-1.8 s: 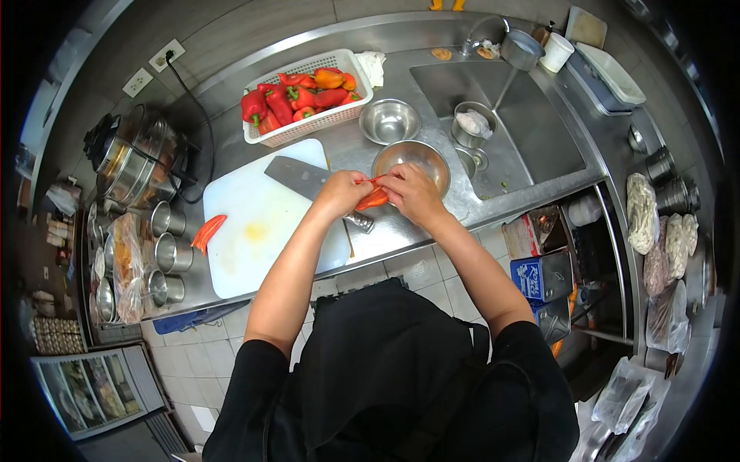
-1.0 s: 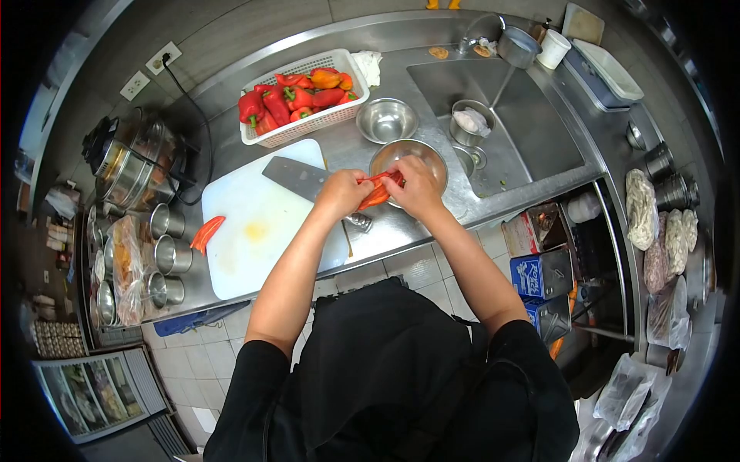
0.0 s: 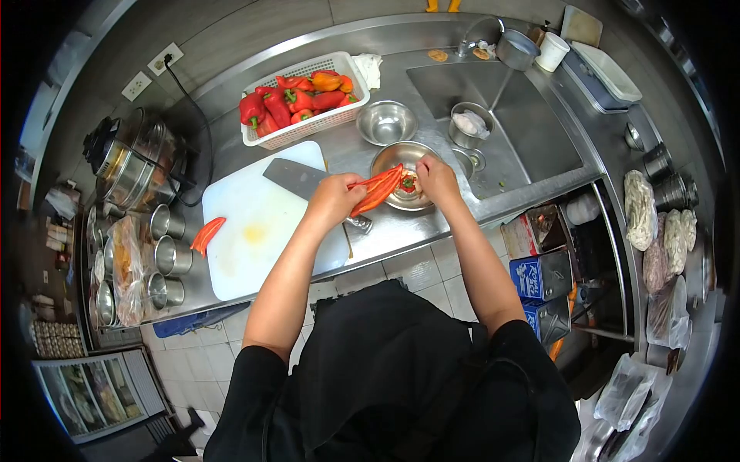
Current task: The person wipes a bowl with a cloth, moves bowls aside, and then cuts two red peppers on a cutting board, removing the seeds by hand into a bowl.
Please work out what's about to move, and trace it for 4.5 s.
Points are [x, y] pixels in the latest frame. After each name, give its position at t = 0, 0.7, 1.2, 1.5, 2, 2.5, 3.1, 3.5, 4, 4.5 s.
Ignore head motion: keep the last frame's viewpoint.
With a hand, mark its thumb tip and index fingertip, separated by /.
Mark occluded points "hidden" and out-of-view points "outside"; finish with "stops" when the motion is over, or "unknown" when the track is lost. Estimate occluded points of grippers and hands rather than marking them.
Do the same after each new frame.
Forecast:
steel cleaver: [304, 181] [304, 181] [304, 181] [304, 181] [304, 181] [304, 184] [309, 193] [287, 226] [281, 239] [266, 224]
red pepper half: [378, 188] [211, 231] [199, 217] [198, 236] stops
small tapered red pepper: [328, 100] [328, 100] [328, 100] [328, 100] [322, 92] [250, 226] [257, 235] [263, 232] stops
left hand: [363, 187]/[363, 188] [196, 240]/[194, 238] [197, 223]/[187, 215] [265, 134]/[262, 116] [313, 95]/[313, 86] [239, 245]/[235, 233] [262, 250]/[251, 222] [267, 241]/[255, 221] stops
right hand: [417, 166]/[417, 160] [383, 186]/[381, 180] [311, 249]/[313, 247] [308, 248]/[317, 250] [309, 248]/[321, 251] [328, 221]/[330, 214] [327, 229]/[333, 214] [315, 265]/[322, 255] [311, 278]/[318, 267] [284, 255]/[289, 246]

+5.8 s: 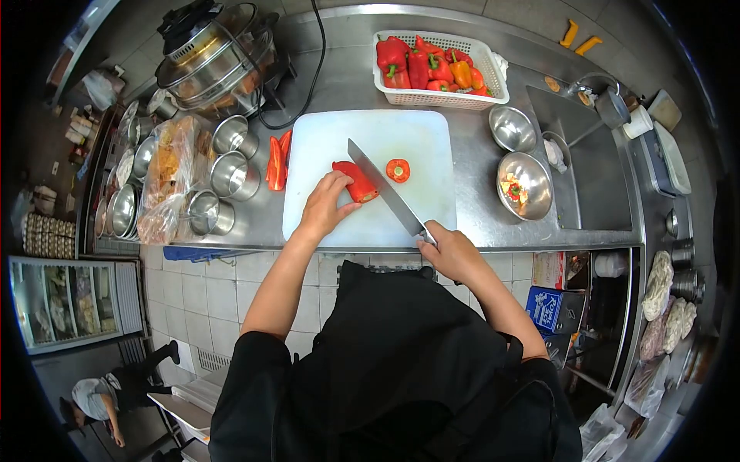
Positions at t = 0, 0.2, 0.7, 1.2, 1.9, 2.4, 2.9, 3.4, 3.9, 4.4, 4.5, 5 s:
steel cleaver: [393, 199] [391, 201] [380, 194] [355, 176] [424, 147] [426, 153] [434, 160] stops
red pepper half: hidden hidden hidden hidden [343, 161] [343, 161] [347, 164] [388, 150] [493, 160] [518, 166] stops
red pepper top with stem: [398, 171] [398, 171] [398, 171] [398, 171] [400, 170] [489, 179] [521, 194] stops
left hand: [356, 205]/[349, 181] [357, 205]/[349, 181] [356, 205]/[349, 181] [354, 204]/[348, 180] [401, 186]/[393, 161] [488, 191]/[489, 165] [331, 157]/[343, 145] [377, 145]/[376, 141] [494, 160]/[489, 152] [519, 164]/[514, 158] [520, 163]/[515, 158] [526, 166]/[519, 157]
right hand: [421, 243]/[430, 239] [420, 245]/[429, 241] [409, 239]/[417, 233] [381, 216]/[386, 204] [445, 201]/[442, 173] [456, 212]/[463, 201] [512, 229]/[514, 220] [430, 171]/[429, 162] [521, 159]/[514, 161] [524, 177]/[525, 174] [524, 179]/[527, 174] [527, 174]/[527, 169]

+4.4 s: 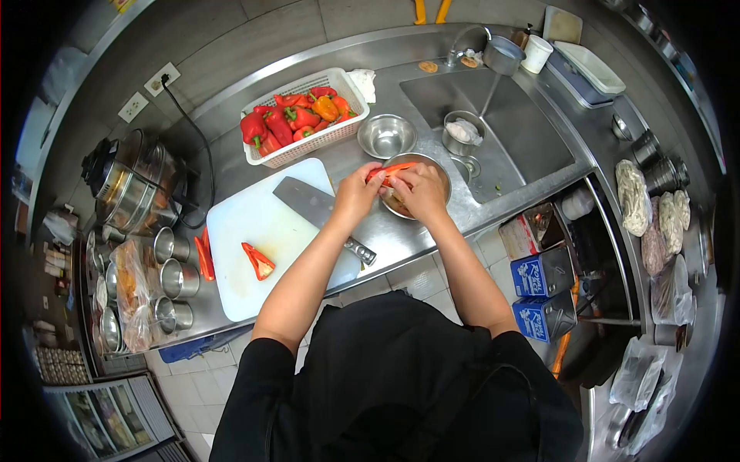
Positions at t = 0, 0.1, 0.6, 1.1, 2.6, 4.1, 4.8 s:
red pepper half: [392, 171] [392, 168] [385, 168] [389, 175] [272, 235] [201, 273] [201, 273]
red pepper half: [259, 261] [259, 261] [259, 261] [259, 261] hidden [264, 245] [369, 188]
left hand: [382, 172]/[380, 167] [382, 170]/[381, 166] [386, 170]/[380, 165] [378, 173]/[374, 168] [240, 238]/[251, 223] [245, 240]/[265, 246] [354, 182]/[359, 181]
right hand: [394, 181]/[398, 176] [394, 183]/[397, 176] [393, 177]/[392, 172] [409, 166]/[406, 163] [312, 218]/[301, 207] [280, 264]/[256, 244] [378, 191]/[386, 170]

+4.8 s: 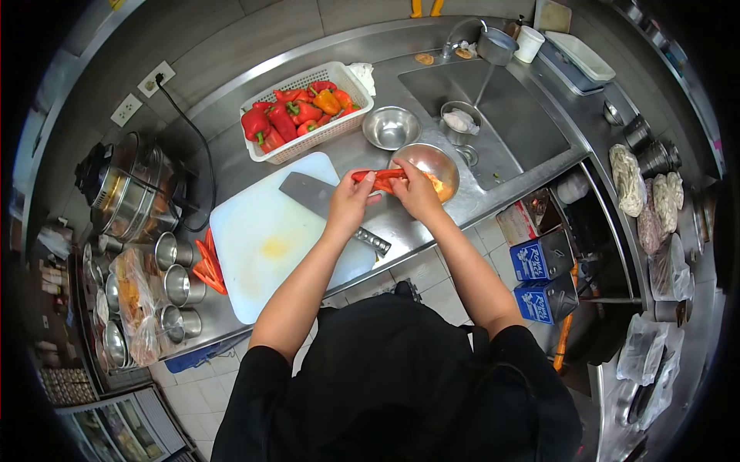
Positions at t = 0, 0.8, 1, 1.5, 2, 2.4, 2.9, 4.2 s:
red pepper half: [380, 179] [400, 165] [404, 163] [406, 160] [206, 259] [212, 279] stops
left hand: [369, 173]/[372, 172] [387, 153]/[391, 160] [391, 151]/[393, 155] [391, 160]/[397, 155] [200, 274]/[200, 277] [209, 309]/[206, 312] [202, 312]/[198, 311] [217, 292]/[216, 289]
right hand: [391, 181]/[397, 161] [421, 176]/[416, 157] [449, 172]/[443, 145] [429, 186]/[423, 164] [359, 161]/[361, 158] [303, 136]/[314, 124] [314, 130]/[325, 116] [313, 103]/[304, 99]

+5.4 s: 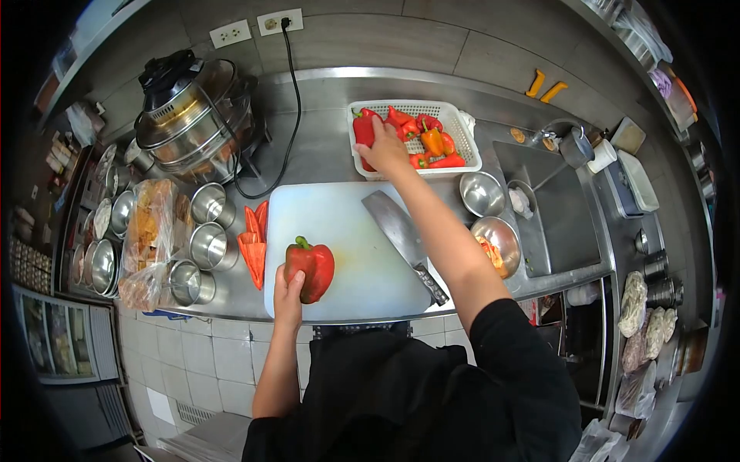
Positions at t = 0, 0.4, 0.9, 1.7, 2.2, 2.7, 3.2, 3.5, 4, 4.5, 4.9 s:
steel cleaver: [401, 237] [401, 237] [401, 237] [401, 237] [401, 237] [401, 237] [401, 237] [405, 235] [405, 236] [409, 243] [396, 266]
large red and green bell pepper: [309, 269] [283, 281] [296, 272] [296, 273] [292, 281] [348, 173] [384, 149] stops
red bell pepper: [367, 131] [415, 104] [438, 152] stops
long dark red pepper: [395, 145] [395, 145] [395, 145] [414, 136] [421, 136] stops
large tapered orange-red pepper: [373, 152] [373, 152] [373, 152] [373, 152] [366, 144] [454, 166] [379, 254] [356, 271] [356, 282] [355, 273] [354, 269]
left hand: [299, 272]/[297, 259] [269, 281]/[267, 269] [283, 273]/[281, 260] [284, 273]/[280, 259] [282, 279]/[277, 268] [343, 174]/[332, 162] [388, 242]/[381, 228] [369, 274]/[358, 245] [366, 272]/[363, 255] [366, 282]/[356, 251] [368, 270]/[353, 253]
right hand: [358, 147]/[376, 121] [407, 115]/[426, 100] [401, 134]/[411, 115] [429, 126]/[428, 119] [361, 142]/[375, 135] [465, 177]/[466, 166] [411, 286]/[408, 269] [419, 282]/[424, 268] [419, 280]/[426, 265] [429, 287]/[436, 277] [427, 311]/[433, 302]

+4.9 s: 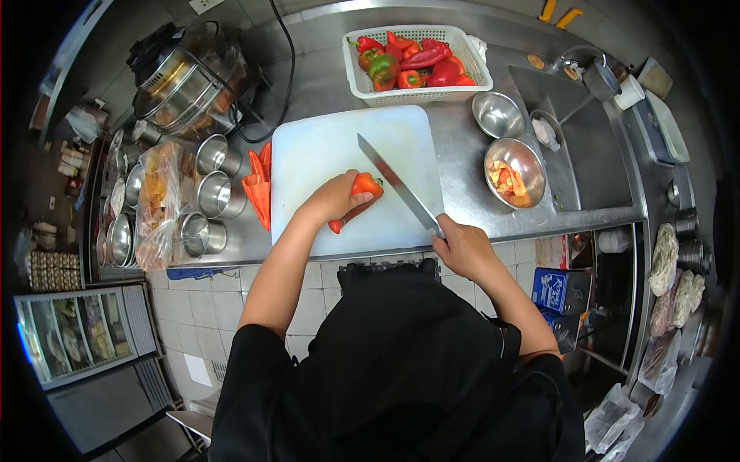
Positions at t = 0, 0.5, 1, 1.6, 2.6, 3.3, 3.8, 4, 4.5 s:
steel cleaver: [404, 191] [382, 190] [353, 164] [434, 183] [446, 178] [374, 210] [348, 195] [333, 188] [313, 180]
large tapered orange-red pepper: [358, 198] [356, 197] [356, 199] [354, 203] [351, 190] [350, 183] stops
orange-red pepper top with stem: hidden hidden [374, 178] [384, 170] [498, 160] stops
left hand: [372, 196]/[357, 180] [371, 190]/[354, 182] [370, 194]/[354, 182] [384, 182]/[381, 156] [363, 205]/[346, 189] [361, 213]/[347, 186] [357, 210]/[345, 188] stops
right hand: [438, 239]/[445, 230] [432, 249]/[439, 239] [396, 213]/[399, 203] [443, 218]/[444, 209] [446, 218]/[446, 212] [428, 237]/[432, 227] [418, 228]/[419, 216] [415, 222]/[418, 211] [406, 213]/[408, 200]

